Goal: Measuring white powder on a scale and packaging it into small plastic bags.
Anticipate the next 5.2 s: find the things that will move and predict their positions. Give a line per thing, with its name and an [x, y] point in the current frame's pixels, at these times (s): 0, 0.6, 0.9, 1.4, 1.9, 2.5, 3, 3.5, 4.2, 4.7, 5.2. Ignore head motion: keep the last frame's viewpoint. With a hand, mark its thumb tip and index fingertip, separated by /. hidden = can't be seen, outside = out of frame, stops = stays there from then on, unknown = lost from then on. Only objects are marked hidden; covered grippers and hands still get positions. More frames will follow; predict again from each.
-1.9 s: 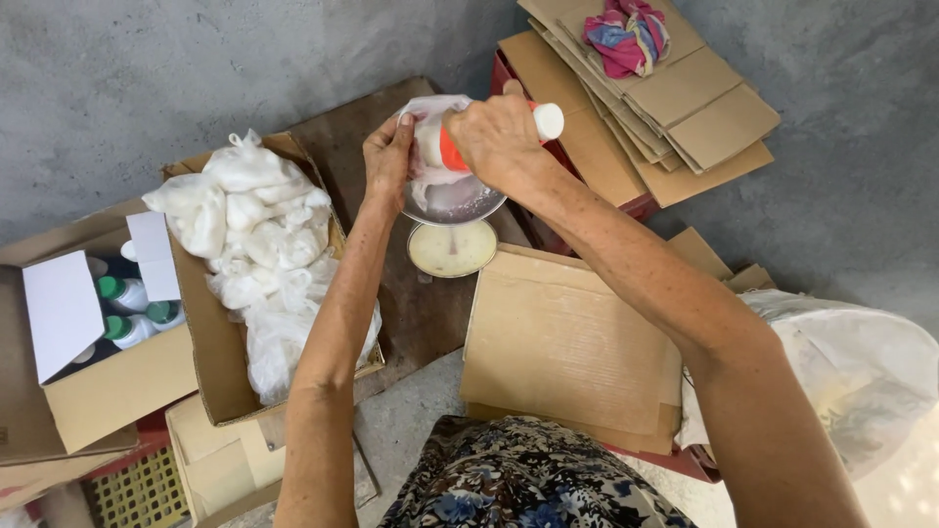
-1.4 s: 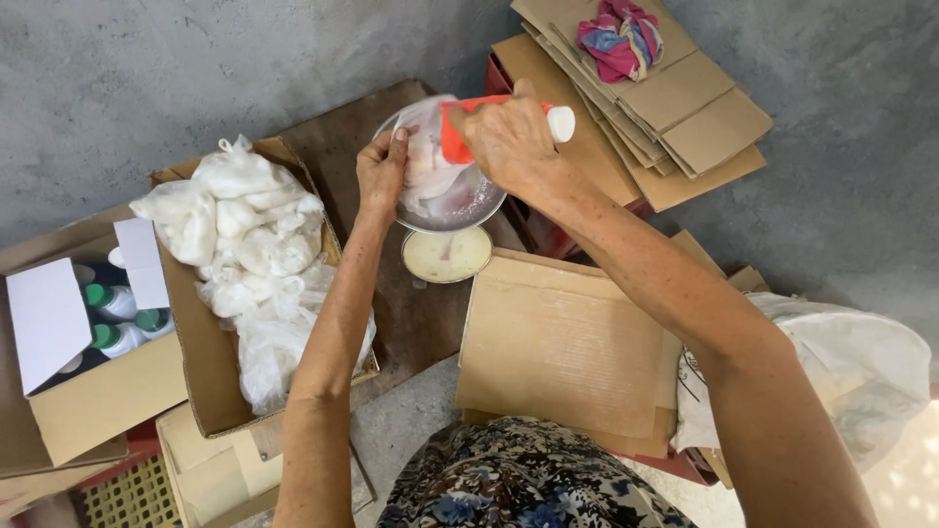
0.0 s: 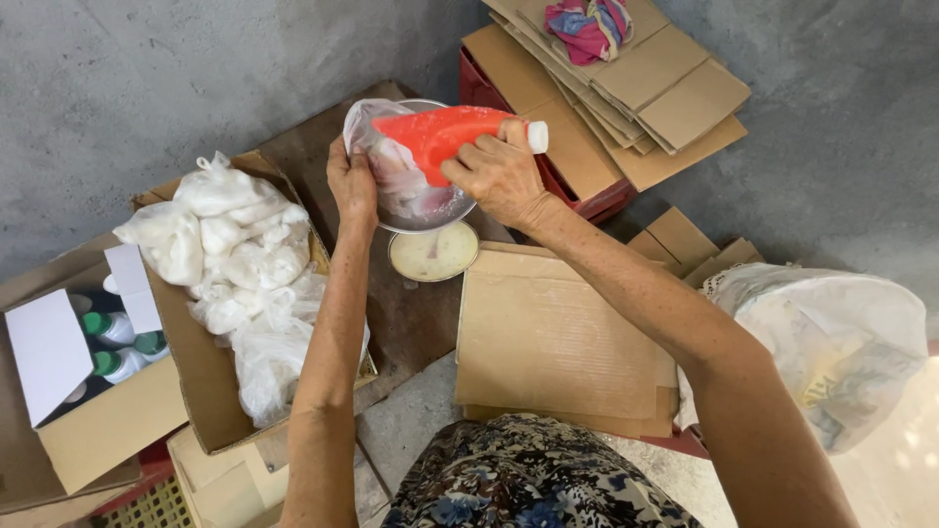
red plastic scoop: [448, 138] [477, 143] [572, 197] [862, 403] [803, 357] [796, 322] [813, 310] [810, 328] [838, 301] [637, 247] [463, 189]
small plastic bag of white powder: [393, 164] [383, 145] [376, 146] [364, 150] [364, 150] [364, 150] [364, 150] [364, 150] [364, 150] [364, 150] [381, 154]
left hand: [356, 148]/[356, 129] [363, 147]/[354, 130] [387, 177]/[352, 140] [373, 189]/[344, 175] [759, 300]/[752, 260] [773, 296]/[775, 274] [776, 292]/[779, 273] [780, 289]/[781, 274] [713, 273]/[705, 255] [501, 242]/[508, 229] [337, 148]/[310, 130]
right hand: [460, 171]/[458, 170] [502, 172]/[491, 159] [596, 234]/[615, 228] [872, 440]/[898, 446] [799, 376]/[826, 368] [783, 340]/[804, 333] [801, 324]/[822, 324] [799, 353]/[823, 360] [843, 339]/[869, 338] [667, 273]/[683, 264] [502, 212]/[518, 198]

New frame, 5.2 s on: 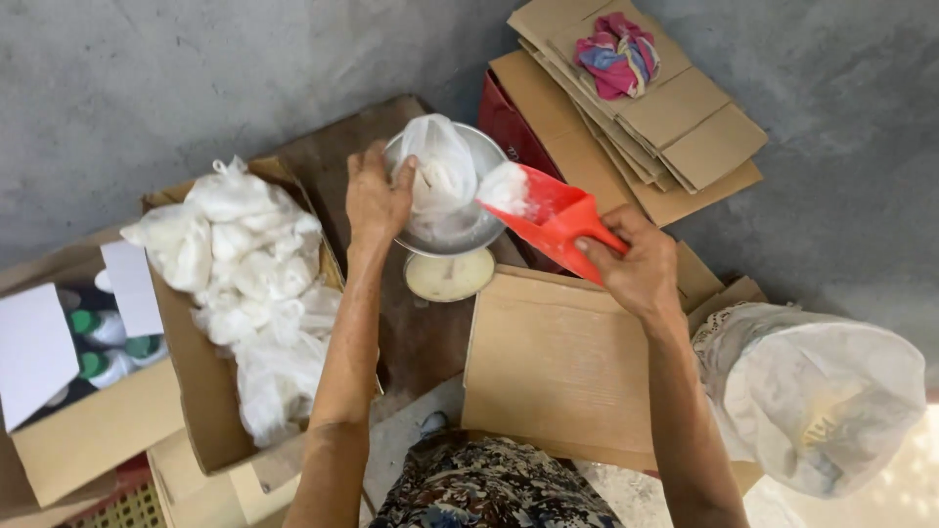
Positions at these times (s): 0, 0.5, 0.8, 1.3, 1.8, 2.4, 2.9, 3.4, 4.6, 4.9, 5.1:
red plastic scoop: [549, 214] [461, 175] [481, 166] [492, 167] [547, 185] [838, 389] [768, 351] [779, 375] stops
small plastic bag of white powder: [436, 167] [438, 187] [435, 186] [438, 180] [440, 179] [440, 179] [440, 179] [440, 179] [440, 179] [445, 185] [454, 179]
left hand: [410, 162]/[382, 142] [429, 137]/[435, 137] [412, 136]/[424, 137] [412, 138]/[424, 135] [410, 157]/[404, 130] [617, 264]/[618, 268] [796, 375]/[799, 361] [803, 355]/[807, 355] [488, 264]/[482, 239] [429, 221]/[400, 197] [444, 207]/[418, 185]
right hand: [581, 239]/[598, 226] [479, 192]/[493, 172] [496, 179]/[502, 156] [516, 185]/[526, 164] [578, 210]/[596, 208] [878, 418]/[892, 426] [782, 363]/[790, 360] [838, 376]/[836, 348] [568, 202]/[568, 183] [491, 151]/[501, 122] [479, 167]/[492, 138]

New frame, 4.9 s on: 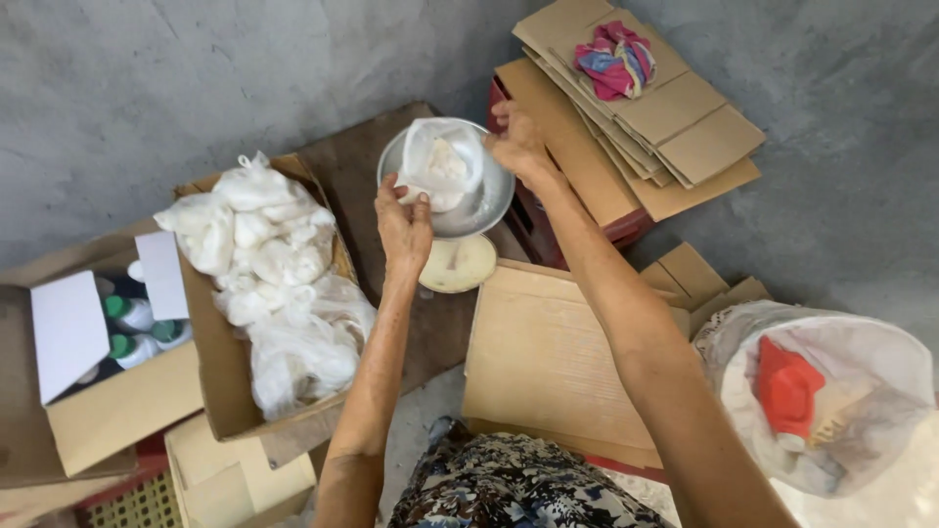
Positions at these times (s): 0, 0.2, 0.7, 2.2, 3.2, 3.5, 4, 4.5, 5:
small plastic bag of white powder: [439, 164] [450, 162] [456, 150] [475, 143] [480, 145] [487, 152] [491, 175] [484, 179] [480, 175]
left hand: [422, 199]/[394, 174] [437, 185]/[413, 164] [406, 125]/[410, 131] [475, 66]/[466, 55] [499, 185]/[469, 132] [503, 163]/[495, 148] [487, 163]/[487, 152] [484, 187]/[486, 176] [476, 157]/[481, 147]
right hand: [487, 134]/[497, 106] [475, 152]/[489, 124] [496, 92]/[502, 94] [502, 33]/[503, 6] [460, 105]/[462, 89] [482, 88]/[484, 78] [516, 99]/[493, 68] [527, 156]/[522, 155] [531, 187]/[525, 206]

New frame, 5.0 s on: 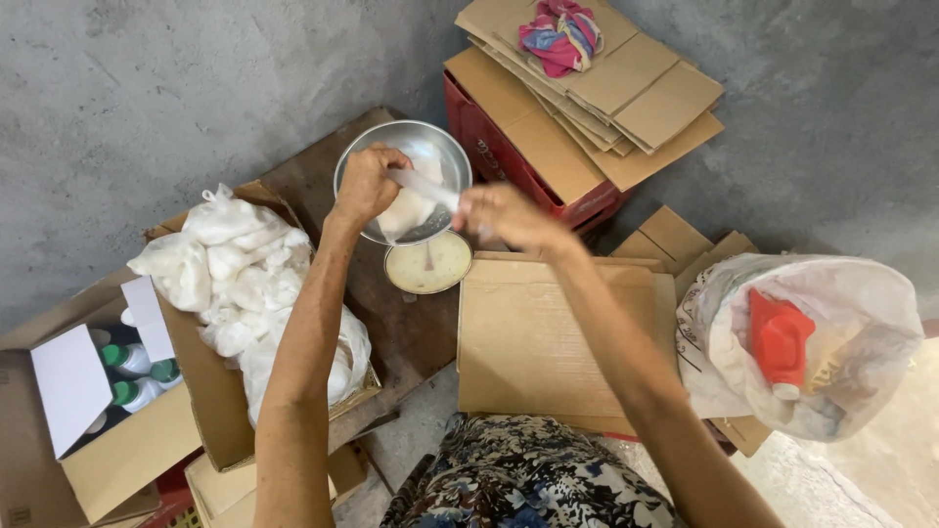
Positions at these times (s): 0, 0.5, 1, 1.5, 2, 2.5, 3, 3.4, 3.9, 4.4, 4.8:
small plastic bag of white powder: [411, 198] [556, 249] [532, 343] [529, 337] [521, 328] [534, 329] [534, 340] [534, 342] [529, 339] stops
left hand: [408, 178]/[411, 166] [527, 237]/[538, 231] [533, 318]/[533, 315] [524, 339]/[528, 333] [531, 344]/[535, 341] [535, 347]/[537, 336] [538, 348]/[541, 342] [541, 351]/[543, 345] [539, 357]/[535, 351] [530, 356]/[528, 344] [546, 349]/[534, 342]
right hand: [460, 206]/[458, 226] [499, 239]/[480, 234] [561, 322]/[564, 335] [533, 341]/[533, 324] [538, 351]/[539, 339] [549, 342]/[552, 338] [546, 342]/[549, 337] [545, 344]/[544, 340] [546, 355]/[548, 354] [541, 364]/[540, 358] [534, 356]/[536, 340]

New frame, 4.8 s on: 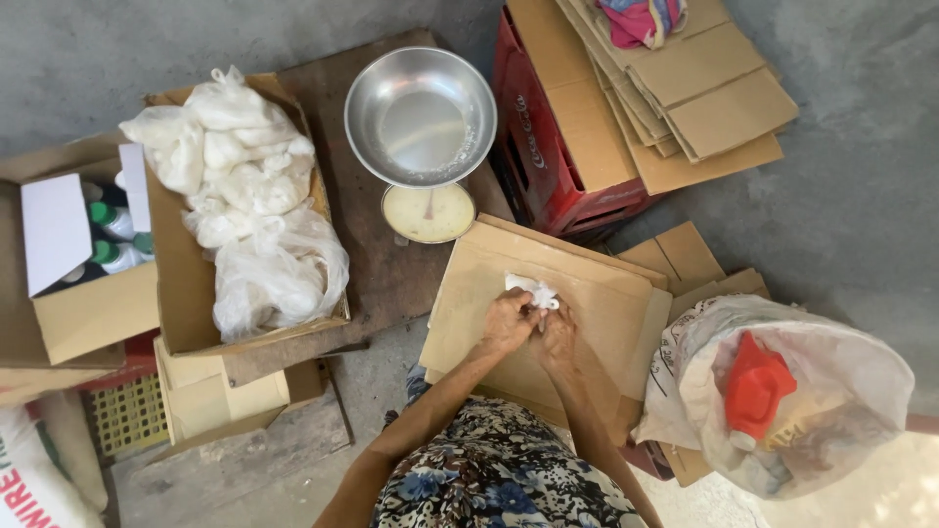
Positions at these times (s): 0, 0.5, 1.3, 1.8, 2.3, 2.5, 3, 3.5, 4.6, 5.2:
small plastic bag of white powder: [531, 293] [532, 302] [374, 287] [253, 201] [258, 178] stops
left hand: [545, 313]/[534, 303] [515, 299]/[502, 282] [332, 279]/[339, 266] [225, 204]/[227, 192] [266, 221]/[230, 198] [251, 239]/[249, 225] [285, 291]/[264, 254] [271, 290]/[271, 269] [208, 266]/[209, 261] [202, 268]/[203, 262]
right hand: [530, 317]/[537, 303] [547, 288]/[538, 292] [387, 290]/[396, 265] [262, 196]/[265, 167] [280, 181]/[271, 170] [288, 225]/[278, 207] [346, 274]/[348, 270] [366, 279]/[356, 290] [334, 242]/[333, 237] [317, 225]/[314, 213]

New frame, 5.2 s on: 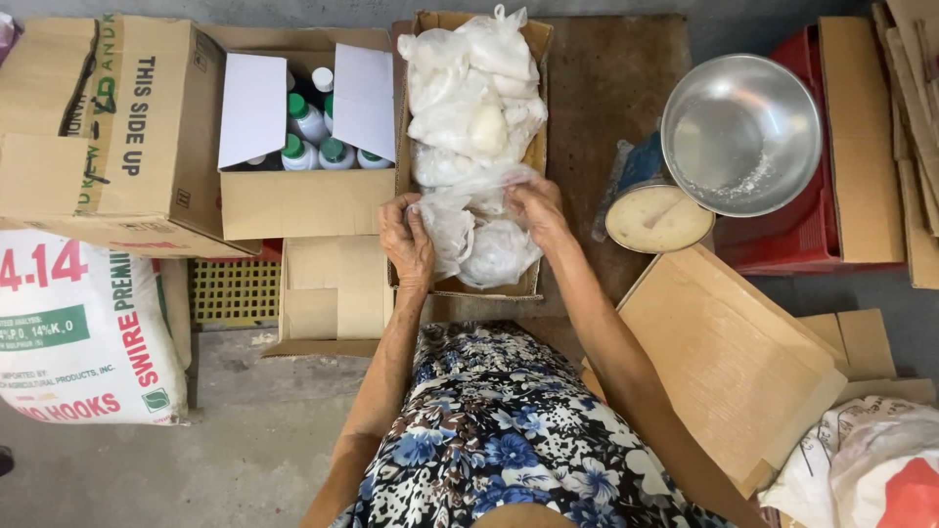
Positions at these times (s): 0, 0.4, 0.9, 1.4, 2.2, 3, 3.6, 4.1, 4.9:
bundle of clear plastic bags: [481, 232] [482, 243] [483, 234] [491, 248] [507, 257] stops
empty clear plastic bag: hidden hidden hidden [479, 213] [507, 205] [520, 194] [527, 213] [492, 232] [583, 288]
left hand: [412, 204]/[412, 198] [409, 207]/[410, 199] [420, 205]/[420, 198] [433, 193]/[431, 182] [443, 220]/[449, 212] [457, 216]/[464, 225] [471, 206]/[473, 198] [448, 183]/[454, 185] [547, 235]/[558, 234]
right hand: [508, 193]/[506, 178] [479, 249]/[474, 242] [495, 230]/[495, 203] [515, 195]/[515, 197] [578, 168]/[576, 169] [579, 175]/[579, 128] [560, 185]/[577, 142] [520, 236]/[523, 224] [634, 312]/[630, 298]

